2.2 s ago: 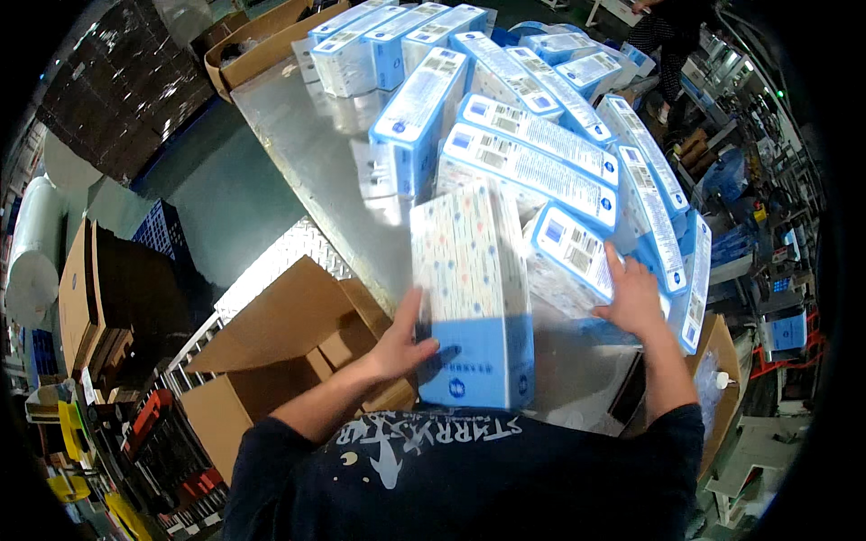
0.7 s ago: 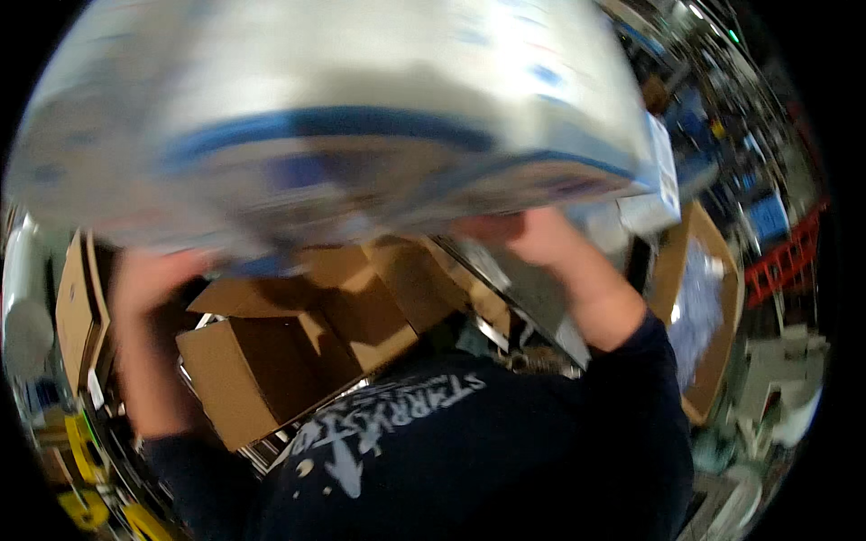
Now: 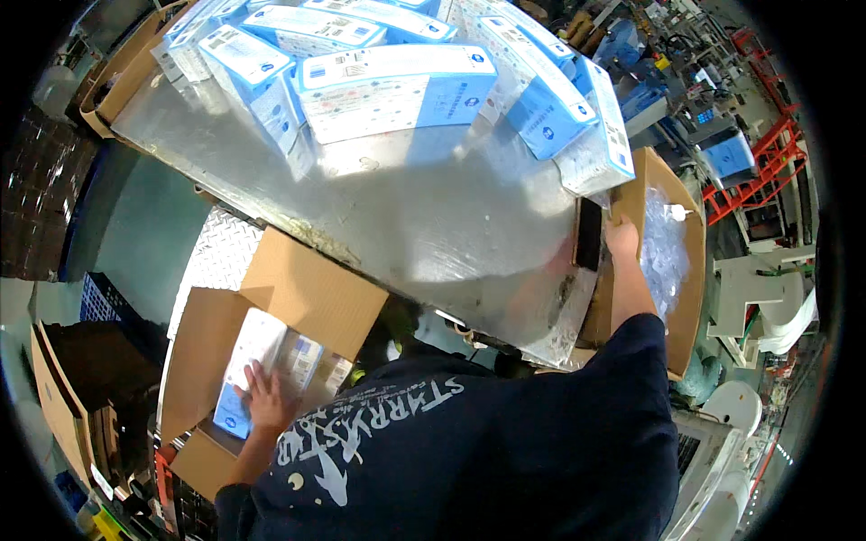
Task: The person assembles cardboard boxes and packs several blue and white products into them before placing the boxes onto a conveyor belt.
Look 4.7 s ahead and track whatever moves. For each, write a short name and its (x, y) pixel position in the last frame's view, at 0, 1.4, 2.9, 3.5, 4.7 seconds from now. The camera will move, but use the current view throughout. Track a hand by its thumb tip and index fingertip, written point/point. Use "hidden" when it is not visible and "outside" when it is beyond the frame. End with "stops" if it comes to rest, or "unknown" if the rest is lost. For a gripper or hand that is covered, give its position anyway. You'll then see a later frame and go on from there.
bunch of blue and white tissue packs: (392, 92) (433, 133) (247, 413) (271, 370) (285, 410)
brown cardboard box: (271, 352) (271, 352) (271, 352) (271, 352) (276, 420)
left hand: (287, 391)/(267, 362) (287, 417)/(286, 410) (197, 462)/(169, 428) (208, 372)/(204, 369) (237, 489)/(223, 486)
right hand: (605, 220)/(614, 219) (480, 162)/(467, 93) (350, 390)/(306, 364) (256, 334)/(235, 303) (313, 275)/(298, 253)

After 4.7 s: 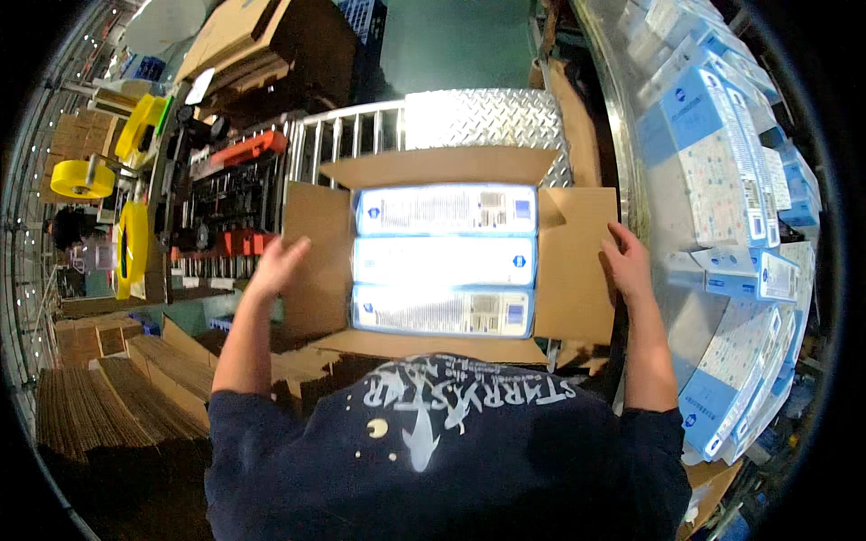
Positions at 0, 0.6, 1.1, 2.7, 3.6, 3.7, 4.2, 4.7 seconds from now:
brown cardboard box: (444, 260) (447, 242) (396, 193) hidden hidden hidden hidden hidden
folding brown cardboard carton: hidden hidden hidden hidden hidden hidden (252, 170) (398, 184)
left hand: (317, 242)/(306, 223) (411, 276)/(391, 219) (326, 148)/(316, 139) (138, 425)/(115, 423) unknown
right hand: (601, 239)/(605, 213) (518, 162)/(527, 163) (452, 196)/(484, 180) (671, 198)/(677, 188) (606, 128)/(618, 109) (625, 103)/(643, 84) (590, 124)/(602, 70) (447, 179)/(455, 165)

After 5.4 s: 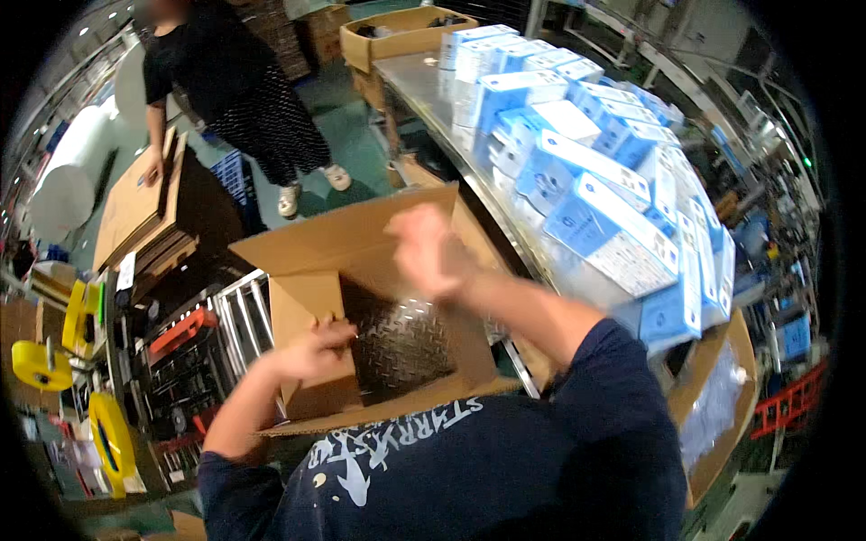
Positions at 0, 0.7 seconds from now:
folding brown cardboard carton: (372, 318) (455, 291)
left hand: (332, 366)/(341, 333) (338, 358)/(345, 360)
right hand: (411, 258)/(407, 237) (526, 219)/(521, 209)

